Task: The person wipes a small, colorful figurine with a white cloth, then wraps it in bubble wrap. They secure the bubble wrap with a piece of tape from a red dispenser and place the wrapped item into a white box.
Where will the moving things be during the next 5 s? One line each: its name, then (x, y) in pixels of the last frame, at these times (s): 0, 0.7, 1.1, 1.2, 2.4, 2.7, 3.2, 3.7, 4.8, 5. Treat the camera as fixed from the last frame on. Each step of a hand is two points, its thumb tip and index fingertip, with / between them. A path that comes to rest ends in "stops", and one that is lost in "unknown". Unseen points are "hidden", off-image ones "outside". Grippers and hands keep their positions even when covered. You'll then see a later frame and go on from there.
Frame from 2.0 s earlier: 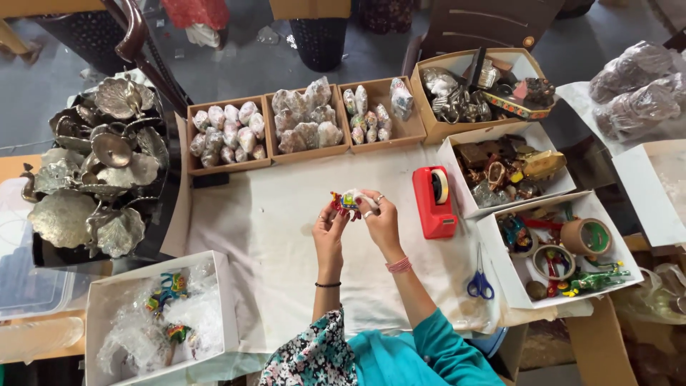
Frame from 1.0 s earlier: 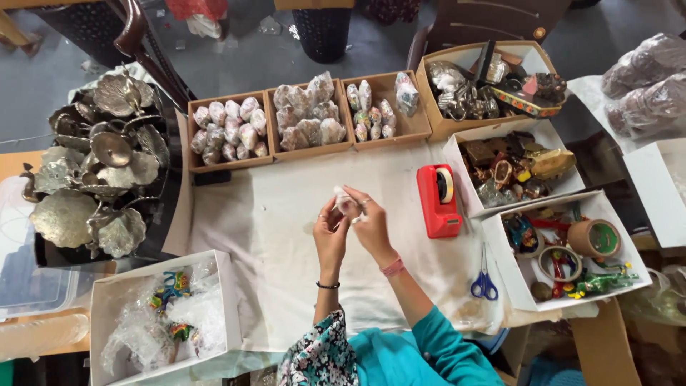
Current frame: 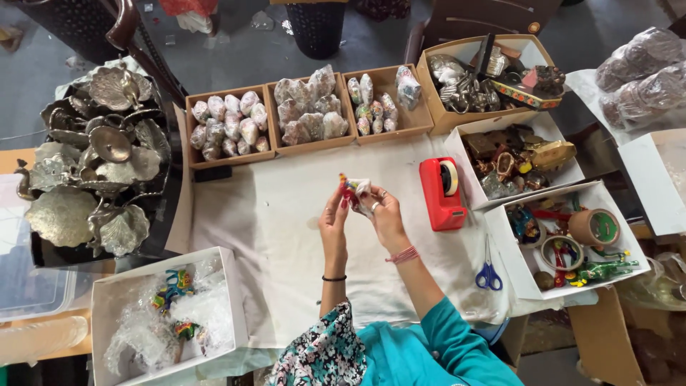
small red painted elephant figurine: (347, 191) (347, 201) (338, 199) (339, 198) (345, 207) stops
small white wiping cloth: (361, 190) (356, 187) (353, 199) (354, 200) (473, 248) stops
thin clear bubble wrap piece: (137, 337) (137, 337) (137, 337) (137, 337) (137, 337) (137, 337) (132, 331) (226, 284) (347, 214) (352, 212)
left hand: (342, 203)/(338, 186) (365, 213)/(339, 186) (354, 208)/(330, 185) (352, 208)/(328, 186) (359, 228)/(329, 207) (303, 249)/(292, 237) (147, 322)/(116, 343) (220, 292)/(208, 289) (342, 231)/(343, 230) (332, 232)/(331, 230)
right hand: (364, 193)/(360, 188) (359, 191)/(361, 183) (356, 200)/(355, 190) (355, 204)/(354, 189) (432, 238)/(445, 226) (346, 245)/(346, 224) (340, 283)/(335, 272) (339, 275)/(336, 265) (373, 210)/(371, 209) (378, 206)/(376, 206)

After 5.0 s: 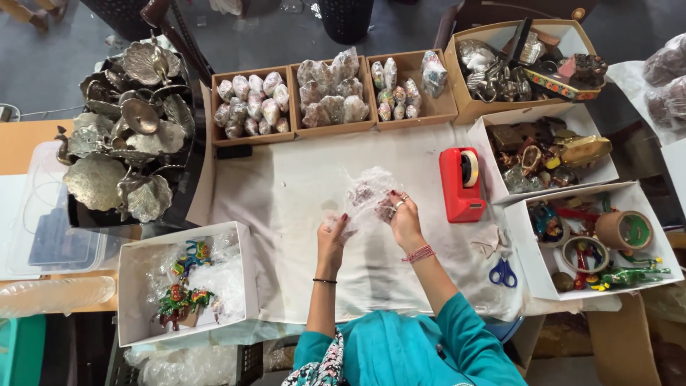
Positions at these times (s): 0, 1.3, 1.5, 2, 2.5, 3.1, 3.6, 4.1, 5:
thin clear bubble wrap piece: (364, 197) (357, 215) (358, 221) (360, 221) (328, 233) (342, 247) (325, 261) (148, 299) (156, 295)
left hand: (344, 217)/(344, 215) (332, 224)/(338, 227) (326, 222)/(336, 226) (309, 226)/(312, 225) (322, 236)/(331, 222) (318, 245)/(321, 235) (329, 262)/(334, 256) (159, 302)/(140, 301) (228, 293)/(222, 298)
right hand: (393, 193)/(390, 193) (384, 211)/(382, 211) (384, 210)/(382, 212) (385, 214)/(382, 212) (349, 271)/(350, 251) (391, 235)/(391, 229) (362, 265)/(358, 247) (396, 276)/(401, 257) (390, 277)/(392, 257)

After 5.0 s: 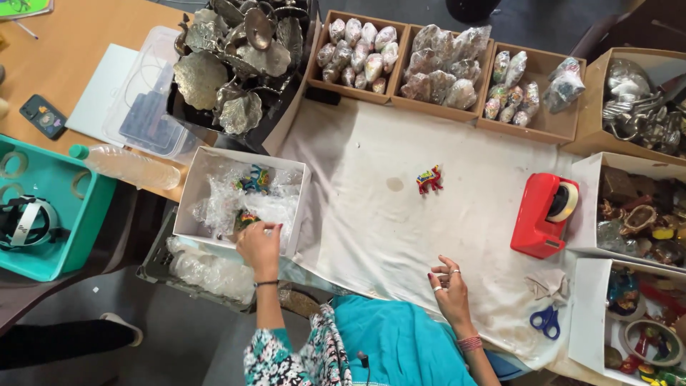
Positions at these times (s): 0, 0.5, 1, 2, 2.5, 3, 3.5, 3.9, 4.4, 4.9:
bunch of white plastic wrap: (275, 214) (287, 224) (294, 237) (308, 217) (329, 242) (304, 216) (280, 229) (271, 220) stops
clear bubble wrap sheet: hidden hidden hidden hidden hidden (262, 194) (269, 216) (322, 206) (419, 229) (418, 227)
left hand: (278, 226)/(271, 228) (315, 234)/(312, 234) (347, 262)/(346, 257) (308, 232)/(303, 228) (288, 199)/(282, 184) (244, 196)/(255, 188) (257, 235)/(265, 207) (314, 222)/(316, 200) (393, 218)/(396, 216) (386, 210)/(379, 204)
right hand: (431, 276)/(441, 257) (405, 257)/(405, 243) (331, 236)/(325, 230) (353, 223)/(340, 225) (354, 246)/(342, 231) (319, 221)/(327, 203) (294, 237)/(281, 224) (364, 202)/(367, 191) (456, 225)/(453, 220) (458, 228)/(453, 221)

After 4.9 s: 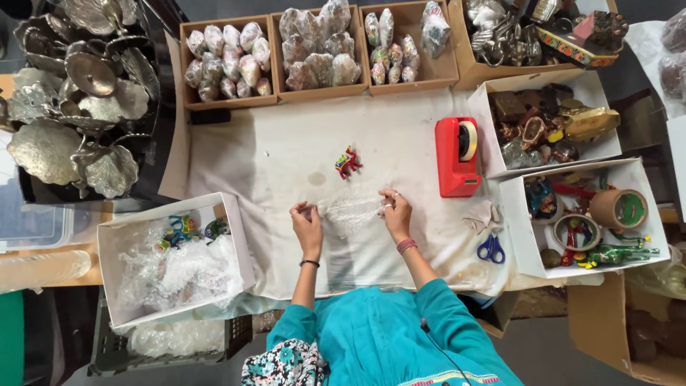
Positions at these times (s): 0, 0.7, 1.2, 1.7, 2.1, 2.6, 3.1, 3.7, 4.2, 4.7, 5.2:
small red painted elephant figurine: (347, 163) (347, 163) (350, 160) (358, 189) (360, 190) (360, 188) (354, 185) (353, 189) (353, 194) (354, 191) (359, 188)
clear bubble wrap sheet: (352, 212) (370, 203) (344, 194) (356, 188) (343, 196) (340, 197) (338, 197) (341, 197) (343, 203) (352, 202) (362, 182)
left hand: (316, 208)/(307, 205) (373, 216)/(358, 187) (373, 211)/(357, 185) (370, 202)/(340, 175) (336, 210)/(313, 209) (337, 214)/(320, 203) (346, 213)/(319, 208) (343, 210)/(321, 207) (343, 211)/(334, 208) (330, 204)/(331, 209) (346, 192)/(342, 169)
right hand: (388, 198)/(381, 193) (382, 195)/(382, 181) (342, 168)/(350, 141) (366, 197)/(354, 174) (366, 197)/(354, 175) (357, 198)/(362, 180) (353, 194)/(357, 177) (355, 197)/(355, 179) (359, 200)/(355, 184) (350, 230)/(360, 203) (369, 199)/(373, 199)

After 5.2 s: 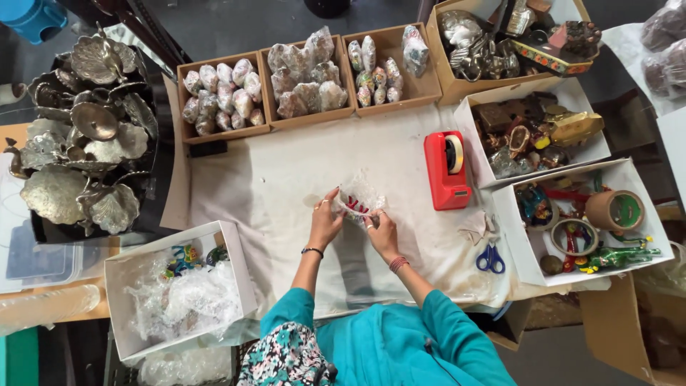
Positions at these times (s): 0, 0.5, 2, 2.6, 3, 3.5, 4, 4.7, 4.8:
clear bubble wrap sheet: (358, 200) (356, 203) (339, 192) (337, 191) (344, 194) (345, 197) (344, 195) stops
left hand: (343, 212)/(337, 189) (341, 205)/(333, 205) (348, 226)/(345, 200) (348, 226)/(347, 201) (346, 224)/(348, 200) stops
right hand: (366, 217)/(369, 217) (366, 203)/(371, 200) (353, 221)/(346, 201) (352, 188)/(357, 178) (359, 181)/(356, 179) (356, 188)/(354, 181) (368, 177)/(369, 173) (359, 185)/(357, 177) (363, 185)/(357, 176)

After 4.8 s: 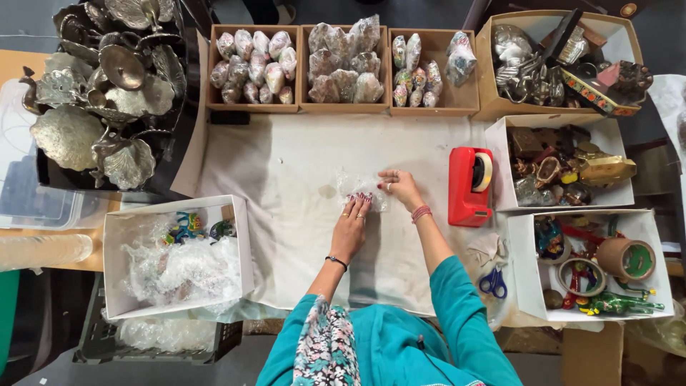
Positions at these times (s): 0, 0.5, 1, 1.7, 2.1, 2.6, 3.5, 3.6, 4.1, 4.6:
clear bubble wrap sheet: (361, 190) (362, 190) (361, 193) (362, 199) (363, 201) (364, 199) (357, 208) (358, 209) (363, 213) (366, 209)
left hand: (359, 221)/(367, 200) (358, 221)/(367, 201) (361, 219)/(365, 200) (358, 215)/(357, 202) (359, 216)/(355, 192) (358, 217)/(368, 207) (366, 212)/(370, 203) (364, 210)/(368, 202) (368, 209)/(375, 205) (366, 215)/(375, 213)
right hand: (382, 186)/(378, 176) (381, 180)/(380, 180) (376, 187)/(373, 186) (371, 208)/(368, 204) (374, 221)/(366, 209) (380, 235)/(377, 212) (365, 224)/(371, 216) (363, 224)/(371, 217) (373, 225)/(372, 215) (375, 226)/(377, 216)

